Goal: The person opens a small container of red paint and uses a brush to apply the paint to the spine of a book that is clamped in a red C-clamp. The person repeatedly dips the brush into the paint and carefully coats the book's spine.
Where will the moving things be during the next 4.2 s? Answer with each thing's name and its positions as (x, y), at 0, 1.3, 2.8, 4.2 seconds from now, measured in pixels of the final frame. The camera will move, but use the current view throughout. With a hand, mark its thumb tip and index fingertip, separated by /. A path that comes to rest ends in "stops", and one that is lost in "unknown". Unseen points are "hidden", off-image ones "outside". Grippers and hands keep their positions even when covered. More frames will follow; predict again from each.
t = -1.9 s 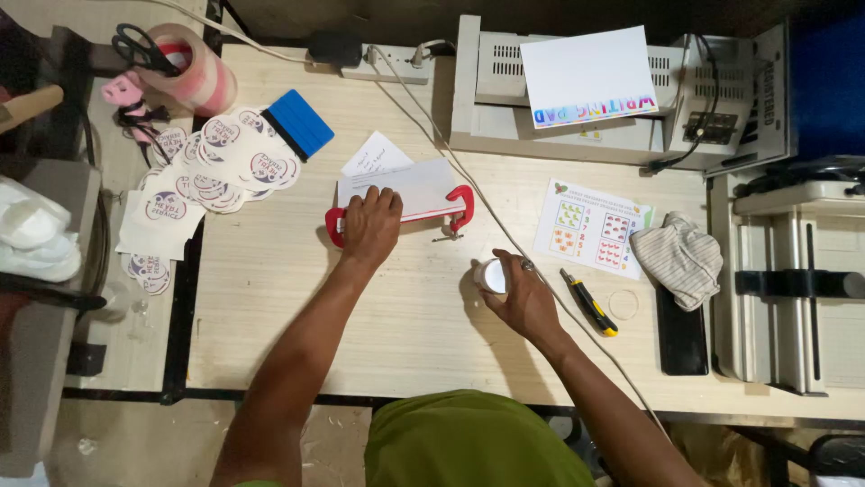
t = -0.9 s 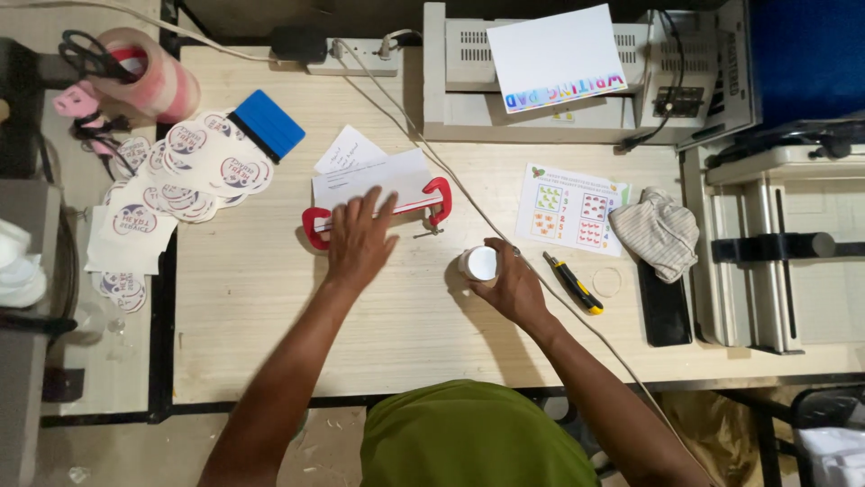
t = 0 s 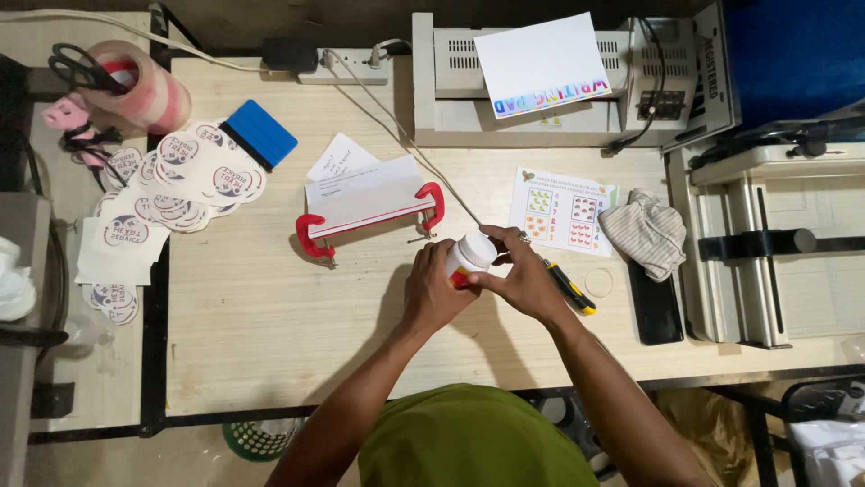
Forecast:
white screw lid: (477, 248) (478, 275) (476, 271) (481, 276)
left hand: (477, 284)/(454, 243) (493, 301)/(479, 260) (486, 296)/(462, 249) (485, 295)/(475, 248)
right hand: (469, 279)/(482, 228) (464, 283)/(472, 258) (468, 304)/(473, 235) (492, 308)/(472, 265)

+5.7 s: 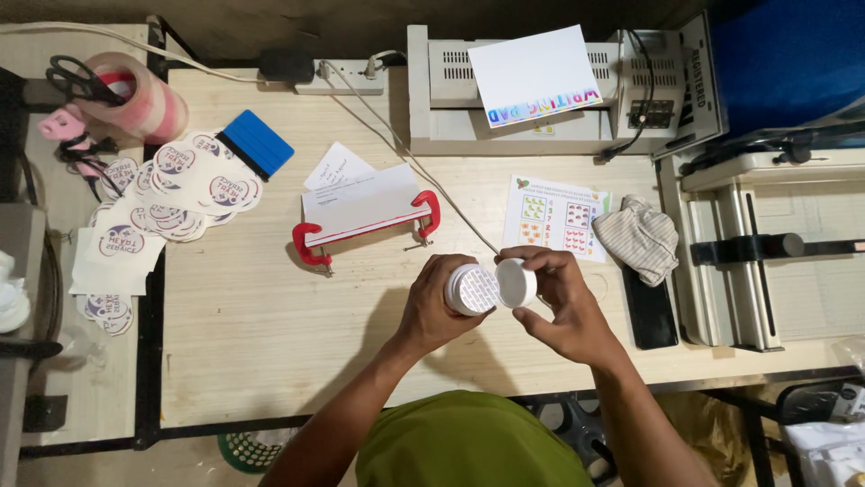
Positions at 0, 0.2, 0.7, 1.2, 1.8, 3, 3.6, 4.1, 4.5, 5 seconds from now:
small white jar of red paint: (468, 291) (465, 289) (456, 288) (460, 275) (500, 276) stops
white screw lid: (514, 283) (520, 279) (477, 264) hidden hidden hidden hidden hidden hidden hidden
round inner jar seal: (474, 289) (472, 287) (459, 281) (465, 263) (499, 265) (494, 264) (494, 265) (494, 269) (493, 273) (501, 272)
left hand: (489, 310)/(471, 263) (490, 311)/(468, 263) (484, 311)/(456, 261) (492, 300)/(455, 248) (483, 301)/(485, 260) (475, 301)/(482, 278) (478, 295)/(477, 278) (476, 284)/(474, 277) (480, 288)/(473, 281) (489, 311)/(487, 288)
right hand: (514, 313)/(526, 268) (520, 309)/(528, 245) (474, 284)/(484, 261) (475, 307)/(479, 239) (477, 300)/(500, 243) (472, 298)/(498, 238) (467, 299)/(493, 239) (469, 302)/(489, 243) (471, 309)/(482, 247) (475, 310)/(489, 244)

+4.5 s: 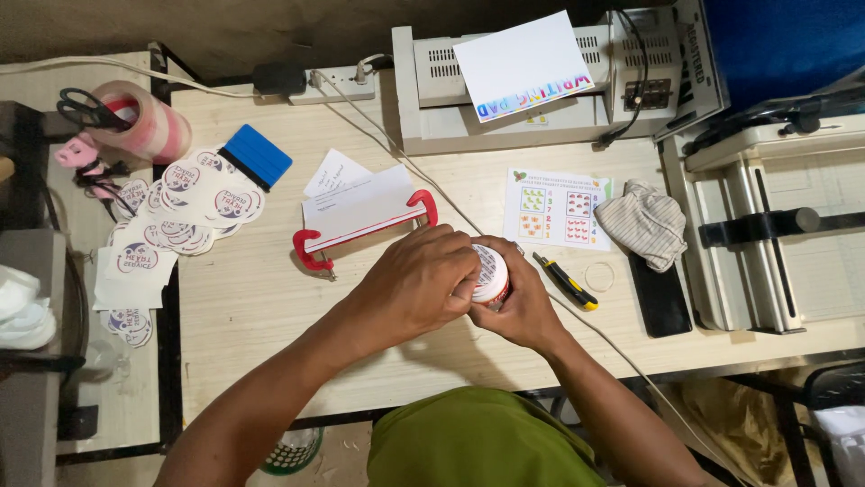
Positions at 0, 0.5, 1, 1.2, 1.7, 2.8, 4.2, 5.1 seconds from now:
round inner jar seal: (485, 268) (491, 267) (493, 270) (493, 265) (492, 263) (490, 256) (494, 251) (481, 242)
left hand: (469, 284)/(462, 278) (476, 307)/(472, 284) (475, 303)/(477, 285) (475, 297)/(476, 282) (477, 285)/(473, 276) (476, 269)/(465, 269) (478, 248)/(469, 256) (468, 228)/(467, 238)
right hand: (468, 305)/(475, 242) (470, 306)/(482, 239) (470, 309)/(479, 240) (471, 305)/(479, 236) (471, 304)/(476, 235) (470, 300)/(475, 235) (477, 303)/(480, 234) (491, 314)/(481, 245)

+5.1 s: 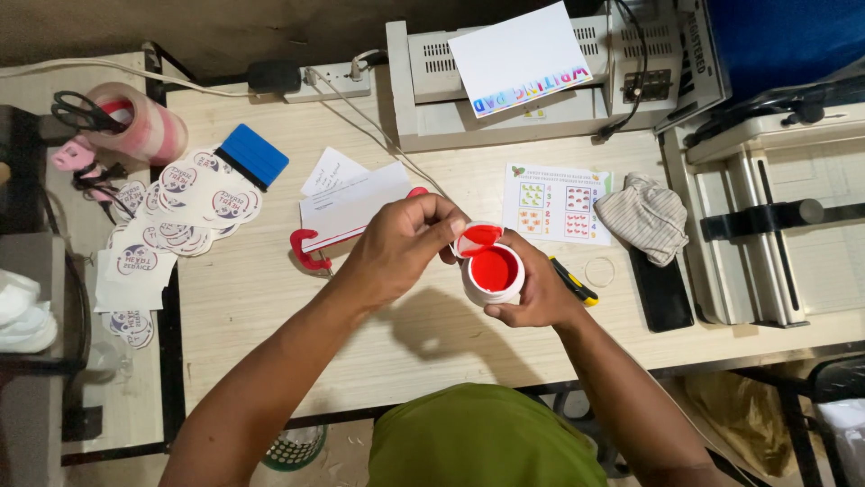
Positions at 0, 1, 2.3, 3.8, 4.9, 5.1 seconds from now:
small white jar of red paint: (492, 275) (496, 269) (510, 282) (503, 274) stops
round inner jar seal: (477, 238) (460, 219) (459, 258) (470, 263) stops
left hand: (463, 224)/(463, 234) (432, 202)/(441, 211) (441, 252)/(449, 255) (449, 255)/(455, 260) stops
right hand: (490, 311)/(480, 241) (487, 305)/(491, 235) (495, 304)/(515, 261) (541, 291)/(553, 252) (466, 286)/(491, 221) (468, 282)/(495, 218)

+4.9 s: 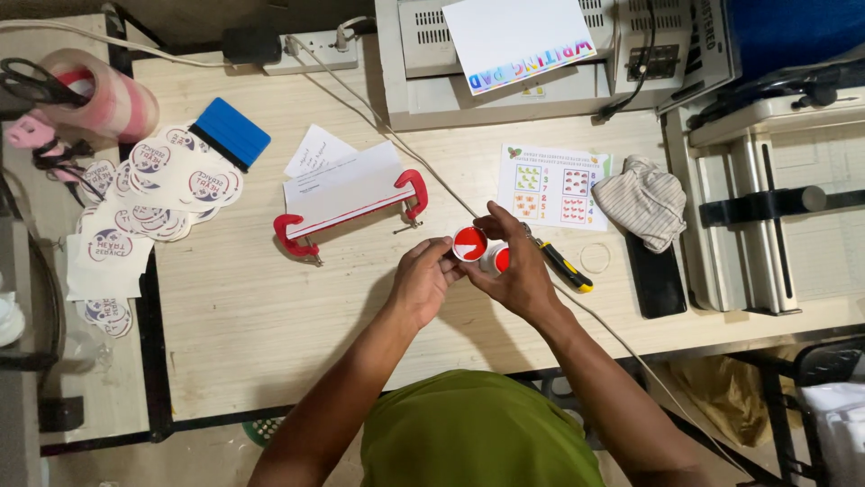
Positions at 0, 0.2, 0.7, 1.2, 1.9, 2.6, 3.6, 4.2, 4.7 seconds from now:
round inner jar seal: (469, 243) (472, 241) (529, 195) stops
thin paintbrush: hidden hidden hidden hidden (610, 15) (670, 77) (436, 284) (448, 282) (472, 276)
left hand: (446, 240)/(453, 241) (446, 238)/(455, 240) (436, 263)/(444, 263) (425, 277)/(433, 277) (419, 263)/(429, 291) (375, 267)/(378, 269) (451, 388)/(447, 363) (430, 362)/(426, 357) (368, 309)/(370, 313)
right hand: (465, 270)/(494, 202) (468, 266)/(498, 200) (521, 211)/(551, 159) (524, 207)/(545, 164) (599, 56)/(626, 36) (658, 122)/(657, 109) (472, 353)/(465, 313) (448, 342)/(451, 309) (516, 316)/(489, 300)

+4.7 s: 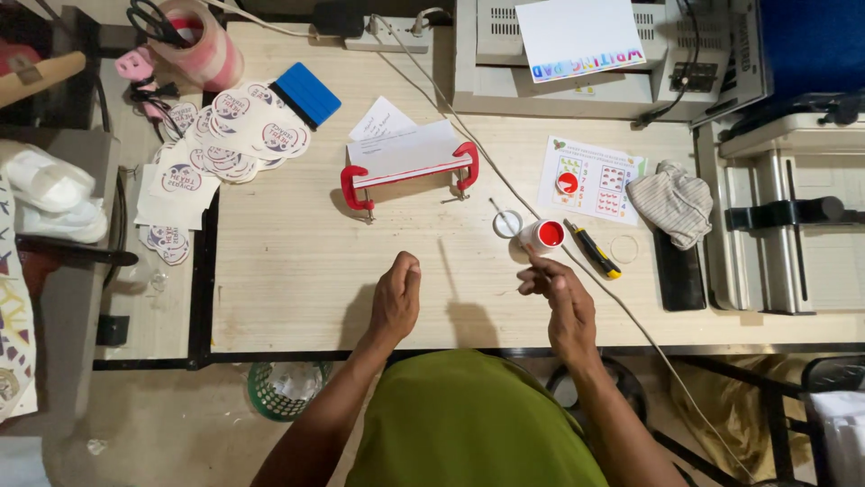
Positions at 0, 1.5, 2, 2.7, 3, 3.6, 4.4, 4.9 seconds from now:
paper pad held in red C-clamps: (407, 158) (404, 195) (418, 219) (418, 224) stops
thin paintbrush: (520, 239) (435, 133) (455, 153) (640, 211) (622, 245) (578, 240) (570, 239) (602, 227)
left hand: (415, 266)/(414, 271) (364, 224)/(349, 179) (389, 239)/(394, 206) (384, 260)/(386, 233) (394, 256)/(399, 234) (400, 260)/(405, 244) (404, 256)/(403, 235) (402, 254)/(396, 233)
right hand: (559, 277)/(533, 263) (432, 181)/(430, 172) (447, 205)/(443, 192) (631, 216)/(630, 198) (615, 242)/(611, 236) (567, 237)/(568, 235) (559, 237)/(561, 235) (601, 218)/(597, 228)

